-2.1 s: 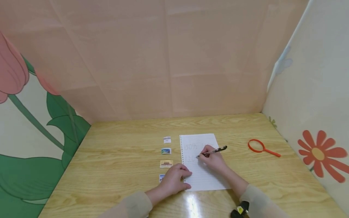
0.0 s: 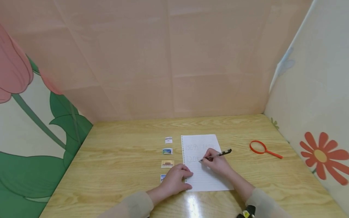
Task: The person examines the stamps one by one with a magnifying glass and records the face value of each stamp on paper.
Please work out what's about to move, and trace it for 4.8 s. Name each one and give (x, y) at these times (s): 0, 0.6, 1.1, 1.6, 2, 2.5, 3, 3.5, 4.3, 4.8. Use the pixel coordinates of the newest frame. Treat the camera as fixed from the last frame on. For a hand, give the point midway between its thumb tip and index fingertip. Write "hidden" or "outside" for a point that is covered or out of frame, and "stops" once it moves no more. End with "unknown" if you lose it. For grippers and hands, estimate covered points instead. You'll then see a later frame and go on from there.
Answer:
black and clear pen: (216, 156) (221, 155) (224, 154) (223, 159) (216, 162) (229, 155) (239, 151) (239, 155) stops
right hand: (211, 160) (215, 158) (217, 153) (217, 153) (218, 149) (227, 144) (240, 141) (240, 145) stops

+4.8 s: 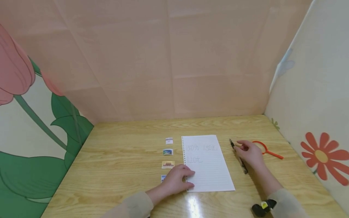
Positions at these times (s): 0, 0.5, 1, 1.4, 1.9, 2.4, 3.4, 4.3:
left hand: (200, 179) (185, 160) (175, 152) (172, 146) (171, 144) (171, 143) (173, 141) unknown
right hand: (243, 145) (257, 145) (274, 147) (277, 150) (277, 152) (277, 153) (274, 150) unknown

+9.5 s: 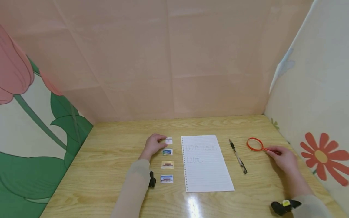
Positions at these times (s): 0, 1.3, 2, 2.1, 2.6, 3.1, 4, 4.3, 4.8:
black and clear pen: (238, 156) (238, 156) (238, 157) (238, 157) (240, 156) (241, 157) (236, 156) (235, 154) (238, 146)
left hand: (173, 141) (173, 141) (173, 141) (173, 141) (173, 141) (173, 141) (173, 141) (173, 141) (199, 156)
right hand: (274, 150) (244, 145) (239, 146) (239, 146) (238, 147) (240, 147) (237, 144) (235, 144) (229, 144)

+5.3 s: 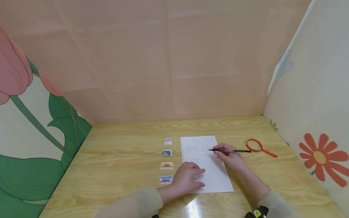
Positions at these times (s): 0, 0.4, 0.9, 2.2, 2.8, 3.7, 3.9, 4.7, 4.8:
black and clear pen: (230, 151) (227, 153) (226, 153) (224, 152) (225, 154) (224, 156) (224, 155) (229, 152) (228, 152)
right hand: (220, 151) (217, 155) (219, 157) (218, 155) (219, 159) (217, 160) (217, 159) (222, 156) (221, 156)

